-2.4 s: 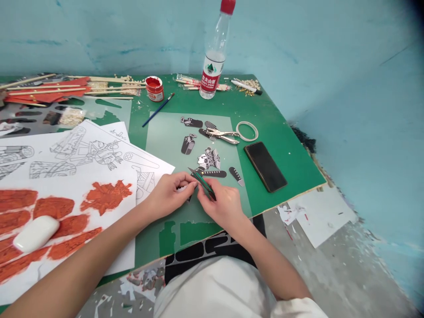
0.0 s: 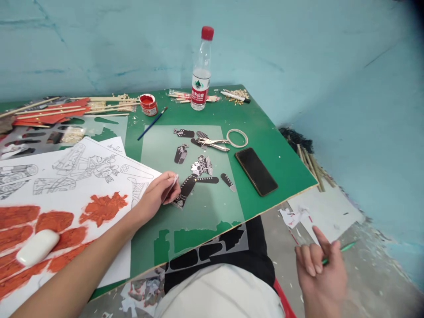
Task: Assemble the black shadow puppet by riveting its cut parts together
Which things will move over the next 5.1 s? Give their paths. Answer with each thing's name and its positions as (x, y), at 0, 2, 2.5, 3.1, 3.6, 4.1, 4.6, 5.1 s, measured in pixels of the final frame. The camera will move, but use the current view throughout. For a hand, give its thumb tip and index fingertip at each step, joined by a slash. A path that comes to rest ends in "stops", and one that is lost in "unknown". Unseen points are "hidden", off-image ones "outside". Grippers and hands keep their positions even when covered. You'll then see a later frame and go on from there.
green craft knife: (339, 252) (229, 164) stops
narrow black puppet arm piece: (170, 189) (165, 191) (165, 187) (165, 188) (166, 185) (174, 190) (169, 196) (149, 196)
left hand: (177, 177)/(175, 187) (176, 174)/(179, 188) (173, 171)/(182, 188) (171, 172)/(178, 189) (174, 169)/(179, 186) (185, 174)/(186, 183) (178, 194)/(177, 202) (155, 194)/(161, 194)

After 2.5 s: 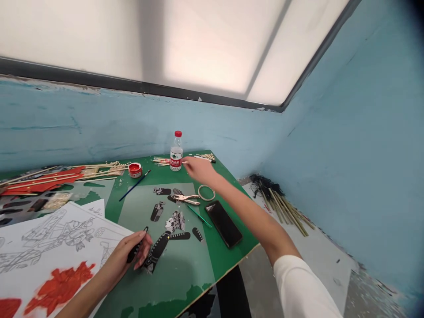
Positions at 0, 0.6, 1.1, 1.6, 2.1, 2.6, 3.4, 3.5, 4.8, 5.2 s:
black shadow puppet head and torso: (168, 235) (168, 235) (168, 235) (168, 235) (168, 235) (168, 235) (167, 237) (169, 240) (147, 211) (141, 213)
narrow black puppet arm piece: (136, 247) (137, 248) (138, 244) (145, 250) (139, 257) (119, 259) hidden hidden (143, 214) (136, 217)
left hand: (147, 229)/(153, 246) (145, 231)/(150, 248) (148, 227)/(151, 244) (156, 232)/(158, 240) (148, 254)/(147, 263) (126, 255)/(132, 256) (164, 246)/(156, 235) (165, 245)/(158, 235) (152, 213)/(143, 223) (146, 210)/(136, 222)
right hand: (185, 170)/(180, 166) (199, 161)/(200, 158) (200, 158)/(199, 157) (191, 199)/(186, 201) (169, 285)/(164, 269) outside/(143, 313) (181, 256)/(180, 253) (185, 248)/(182, 246) (155, 247)/(156, 232) (138, 305)/(143, 303)

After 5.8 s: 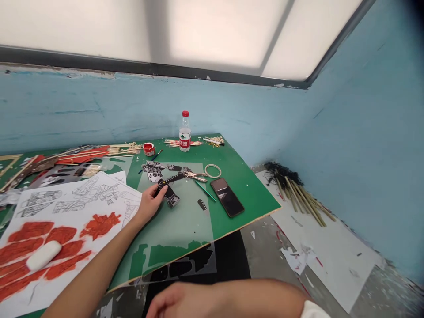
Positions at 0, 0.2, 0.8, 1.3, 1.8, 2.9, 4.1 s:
right hand: outside (165, 227)/(160, 223) (167, 186)/(158, 170) (167, 188)/(164, 166) (167, 187)/(162, 168) (172, 175)/(174, 172) (169, 178)/(169, 176)

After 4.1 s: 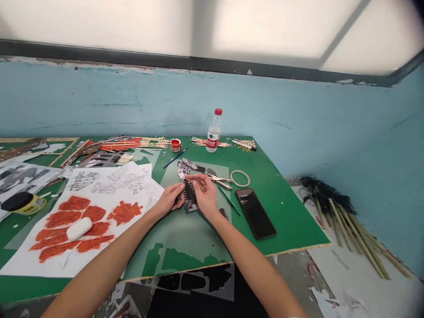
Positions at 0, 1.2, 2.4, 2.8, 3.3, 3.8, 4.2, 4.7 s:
black shadow puppet head and torso: (187, 184) (188, 180) (187, 180) (188, 180) (184, 177) (171, 170) (175, 172) (185, 179)
narrow black puppet arm piece: (179, 197) hidden (184, 193) (174, 193) (172, 188) (177, 177) (179, 180) (174, 193)
left hand: (186, 183)/(185, 193) (188, 187)/(187, 198) (186, 190)/(186, 200) (184, 186)/(187, 192) (183, 183)/(184, 185) (171, 175)/(173, 179) (175, 177)/(177, 180) (181, 188)/(185, 185)
right hand: (193, 180)/(193, 178) (186, 187)/(181, 179) (185, 185)/(189, 185) (188, 184)/(190, 186) (195, 178)/(191, 179) (187, 188)/(187, 190) (197, 173)/(196, 174) (186, 187)/(183, 185)

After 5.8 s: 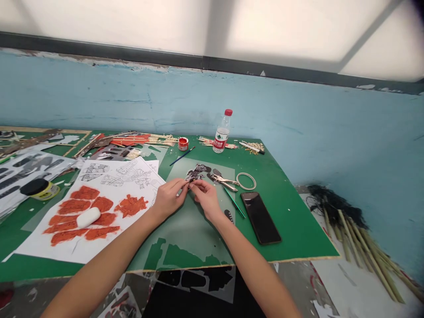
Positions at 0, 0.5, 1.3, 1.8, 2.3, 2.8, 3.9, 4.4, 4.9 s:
black shadow puppet head and torso: (193, 178) (194, 179) (195, 180) (193, 181) (186, 182) (184, 180) (186, 184) stops
narrow black puppet arm piece: (181, 191) (181, 192) (181, 193) (188, 184) (195, 171) (199, 176) (193, 195) stops
left hand: (186, 186)/(190, 184) (186, 187)/(191, 184) (189, 190)/(194, 189) (190, 188)/(194, 188) (195, 186)/(195, 184) (185, 180)/(184, 187) (188, 185)/(187, 188) stops
right hand: (189, 184)/(191, 185) (191, 183)/(194, 184) (196, 187)/(196, 187) (200, 185)/(196, 184) (195, 185)/(192, 179) stops

